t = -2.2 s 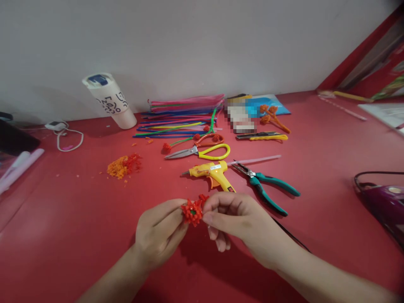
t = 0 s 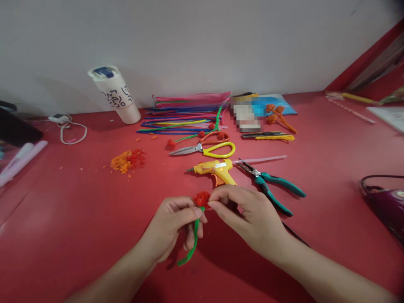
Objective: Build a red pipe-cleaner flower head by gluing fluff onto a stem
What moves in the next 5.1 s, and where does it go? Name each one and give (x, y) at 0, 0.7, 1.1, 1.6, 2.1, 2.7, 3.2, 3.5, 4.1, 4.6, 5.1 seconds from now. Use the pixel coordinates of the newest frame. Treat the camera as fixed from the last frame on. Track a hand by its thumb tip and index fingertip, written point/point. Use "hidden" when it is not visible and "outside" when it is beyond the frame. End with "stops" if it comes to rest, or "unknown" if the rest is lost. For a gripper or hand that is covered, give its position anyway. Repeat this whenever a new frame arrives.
red pipe-cleaner flower with green stem: (201, 207) (196, 207) (199, 211) (194, 199) (185, 187) (174, 182) (175, 184) (175, 184) (175, 184) (174, 182) (172, 181)
yellow hot glue gun: (217, 169) (217, 169) (217, 169) (217, 169) (226, 156) (242, 187) (232, 204) (231, 202) (229, 201) (223, 206) (222, 168)
left hand: (202, 212)/(204, 223) (193, 211)/(203, 218) (191, 213)/(203, 213) (195, 202)/(202, 210) (186, 191)/(192, 201) (177, 184)/(180, 193) (179, 185)/(178, 196) (179, 186)/(178, 198) (178, 185)/(177, 199) (178, 183)/(181, 194) (175, 183)/(179, 190)
right hand: (213, 201)/(213, 209) (215, 213)/(218, 223) (213, 213)/(215, 224) (222, 184)/(229, 189) (226, 169)/(230, 172) (223, 198)/(218, 197) (213, 210)/(224, 220) (212, 209)/(229, 221) (213, 208)/(228, 220) (209, 210)/(229, 221) (223, 180)/(237, 188)

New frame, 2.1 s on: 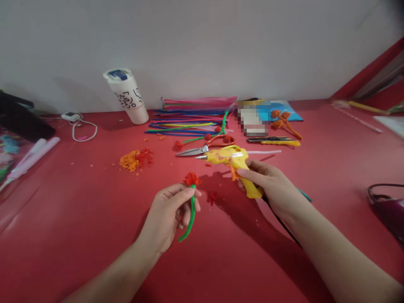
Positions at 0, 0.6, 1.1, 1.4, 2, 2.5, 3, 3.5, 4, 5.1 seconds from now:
red pipe-cleaner flower with green stem: (193, 187) (182, 181) (183, 183) (183, 183) (183, 183) (182, 181) (180, 180) (177, 179) (180, 181) (200, 198)
yellow hot glue gun: (232, 158) (250, 188) (240, 203) (240, 201) (238, 201) (233, 206) (229, 170) (223, 169) stops
left hand: (193, 191)/(199, 200) (185, 184)/(187, 192) (187, 184)/(186, 195) (187, 185)/(186, 197) (186, 184)/(185, 198) (186, 182)/(188, 193) (183, 183)/(187, 190) (179, 181)/(181, 189) (182, 183)/(184, 192) (201, 202)/(200, 216)
right hand: (233, 171)/(236, 174) (231, 198)/(225, 197) (221, 209)/(231, 219) (220, 208)/(236, 221) (221, 207)/(235, 220) (217, 209)/(236, 221) (228, 182)/(242, 190) (202, 204)/(201, 209) (202, 200)/(198, 206) (214, 194)/(207, 199)

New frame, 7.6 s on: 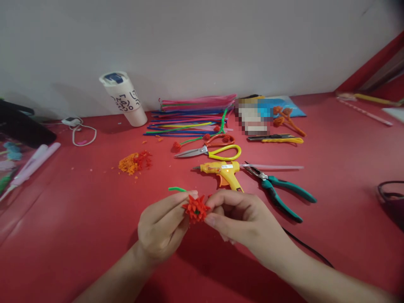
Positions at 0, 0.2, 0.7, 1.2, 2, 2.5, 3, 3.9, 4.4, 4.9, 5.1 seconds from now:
red pipe-cleaner flower with green stem: (196, 210) (197, 211) (206, 216) (213, 221) (220, 225) (157, 172) (178, 180) stops
yellow hot glue gun: (224, 170) (224, 170) (224, 170) (224, 170) (224, 170) (224, 170) (228, 157) (250, 201) (241, 219) (241, 217) (240, 215)
left hand: (189, 210)/(200, 205) (188, 209)/(200, 205) (196, 214)/(208, 207) (198, 222)/(215, 213) (206, 219)/(218, 199) (166, 173)/(167, 177) (180, 183)/(185, 185) (181, 187)/(179, 194) stops
right hand: (202, 217)/(209, 215) (212, 208)/(217, 214) (216, 205)/(220, 214) (234, 166)/(239, 177) (227, 172)/(232, 189) (234, 170)/(243, 177) (229, 168)/(236, 171) (220, 212)/(225, 216) (214, 222)/(225, 231) (214, 218)/(229, 229) (213, 217)/(229, 229)

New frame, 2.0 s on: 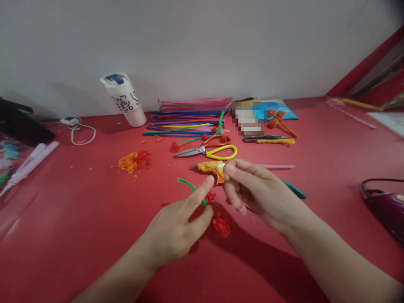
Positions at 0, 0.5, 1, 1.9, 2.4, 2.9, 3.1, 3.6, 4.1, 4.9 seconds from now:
red pipe-cleaner flower with green stem: (217, 219) (157, 170) (177, 177) (177, 178) (174, 178) stops
yellow hot glue gun: (218, 169) (218, 169) (222, 156) (233, 192) (224, 208) (224, 206) (223, 205) (223, 204) (225, 204) (230, 186)
left hand: (204, 213)/(215, 195) (166, 170)/(167, 174) (179, 179)/(184, 182) (180, 183)/(178, 190) (179, 182)/(176, 191) (179, 181)/(175, 191) (179, 181)/(177, 191) (180, 181)/(176, 191) (179, 181)/(176, 190) (177, 179)/(179, 182)
right hand: (223, 168)/(228, 184) (230, 169)/(239, 176) (226, 166)/(232, 170) (217, 204)/(221, 209) (211, 214)/(221, 224) (211, 211)/(225, 221) (210, 209)/(225, 221) (210, 209)/(223, 221) (212, 210)/(226, 220) (221, 193)/(223, 202)

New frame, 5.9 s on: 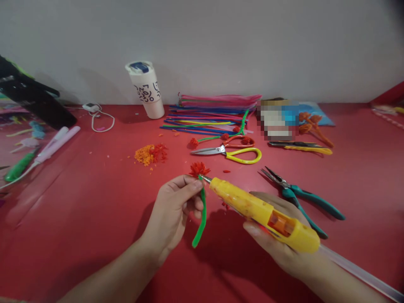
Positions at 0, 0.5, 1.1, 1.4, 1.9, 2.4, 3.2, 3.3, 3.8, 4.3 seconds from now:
red pipe-cleaner flower with green stem: (200, 178) (200, 178) (200, 177) (199, 177) (194, 174) (194, 174) (180, 170) (179, 170) (200, 180) (212, 187)
yellow hot glue gun: (266, 215) (265, 214) (264, 214) (262, 214) (281, 189) (267, 174) (253, 173) (251, 175) (246, 174) (246, 174)
left hand: (204, 182)/(198, 191) (204, 182)/(199, 191) (205, 183)/(199, 190) (204, 182)/(199, 190) (196, 177)/(193, 184) (197, 177)/(194, 183) (180, 176)/(180, 177) (180, 176)/(180, 176) (202, 186)/(198, 192) (215, 192)/(209, 197)
right hand: (241, 219)/(251, 230) (238, 217)/(247, 228) (238, 218)/(246, 227) (236, 216)/(248, 227) (255, 197)/(252, 203) (246, 189)/(250, 200) (249, 184)/(259, 197) (248, 184)/(265, 199) (230, 195)/(231, 197) (232, 196)/(230, 203)

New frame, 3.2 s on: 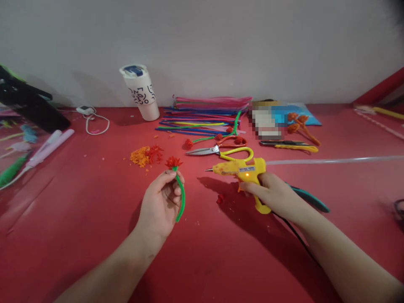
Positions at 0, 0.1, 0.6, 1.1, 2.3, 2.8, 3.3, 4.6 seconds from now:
red pipe-cleaner flower with green stem: (175, 170) (174, 169) (194, 178) (205, 185) (210, 188) (205, 183) (214, 194) (211, 196)
small tuft of red fluff: (221, 199) (221, 199) (221, 198) (222, 197) (228, 198) (224, 197) (230, 194) hidden
left hand: (175, 175)/(175, 176) (174, 175)/(175, 175) (196, 185)/(192, 190) (208, 189)/(203, 194) (212, 194)/(210, 196) (207, 189)/(205, 191) (217, 198)/(212, 202) (202, 201)/(217, 199)
right hand: (242, 182)/(251, 194) (241, 182)/(257, 195) (224, 193)/(225, 195) (225, 193)/(223, 200) (223, 200)/(227, 196) (225, 200)/(217, 199) (235, 198)/(229, 202) (224, 209)/(219, 208)

